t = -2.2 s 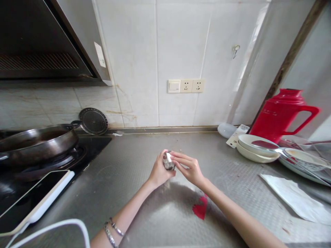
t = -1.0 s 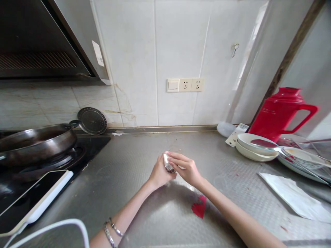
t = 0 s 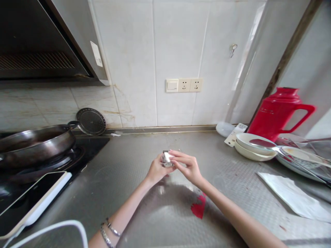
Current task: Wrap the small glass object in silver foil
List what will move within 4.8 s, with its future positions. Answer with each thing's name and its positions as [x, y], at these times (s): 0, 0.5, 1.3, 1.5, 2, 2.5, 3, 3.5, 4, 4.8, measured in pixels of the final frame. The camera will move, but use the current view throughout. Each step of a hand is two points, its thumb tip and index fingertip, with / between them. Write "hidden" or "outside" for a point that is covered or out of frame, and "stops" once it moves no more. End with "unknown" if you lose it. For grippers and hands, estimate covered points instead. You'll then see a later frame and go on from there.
small faceted silvery glass: [167, 160] [165, 160] [165, 162] [169, 162] [167, 160] [172, 157] [168, 160] [165, 158] [167, 160] [171, 167]
small white tissue wad: [167, 157] [166, 158] [164, 159] [168, 153] [166, 149] [171, 148] [169, 150] [169, 148] [171, 150] [168, 155]
left hand: [176, 166]/[172, 157] [175, 167]/[170, 157] [176, 168]/[171, 159] [178, 170]/[172, 159] [176, 163]/[173, 159] [179, 179]/[164, 147] [174, 170]/[167, 151] [174, 167]/[164, 150] [177, 171]/[167, 152] [175, 174]/[171, 154]
right hand: [173, 162]/[168, 159] [172, 163]/[167, 160] [171, 164]/[166, 161] [174, 156]/[169, 155] [169, 174]/[167, 150] [170, 164]/[171, 149] [168, 163]/[169, 151] [171, 163]/[168, 151] [176, 156]/[170, 152] [175, 160]/[168, 157]

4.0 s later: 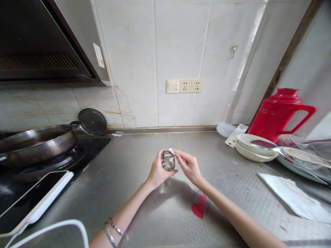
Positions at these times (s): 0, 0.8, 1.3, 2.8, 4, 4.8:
small faceted silvery glass: [168, 161] [172, 167] [172, 167] [167, 160] [172, 166] [168, 159]
small white tissue wad: [172, 150] [169, 155] [168, 156] [171, 153] [167, 157] [170, 152]
left hand: [178, 171]/[168, 152] [176, 174]/[171, 154] [176, 176]/[173, 155] [178, 167]/[169, 153] [181, 175]/[176, 160] [177, 164]/[171, 155]
right hand: [176, 156]/[170, 152] [176, 160]/[169, 157] [176, 161]/[169, 158] [178, 160]/[171, 158] [175, 161]/[168, 160] [176, 160]/[170, 157]

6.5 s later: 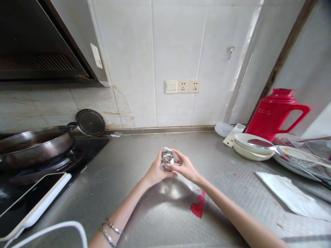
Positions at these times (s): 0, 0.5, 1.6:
small white tissue wad: [167, 149] [168, 149] [167, 156]
left hand: [177, 175]/[166, 147] [173, 169]/[166, 154] [175, 174]/[173, 155]
right hand: [167, 165]/[168, 150] [169, 168]/[168, 150] [175, 165]/[167, 159]

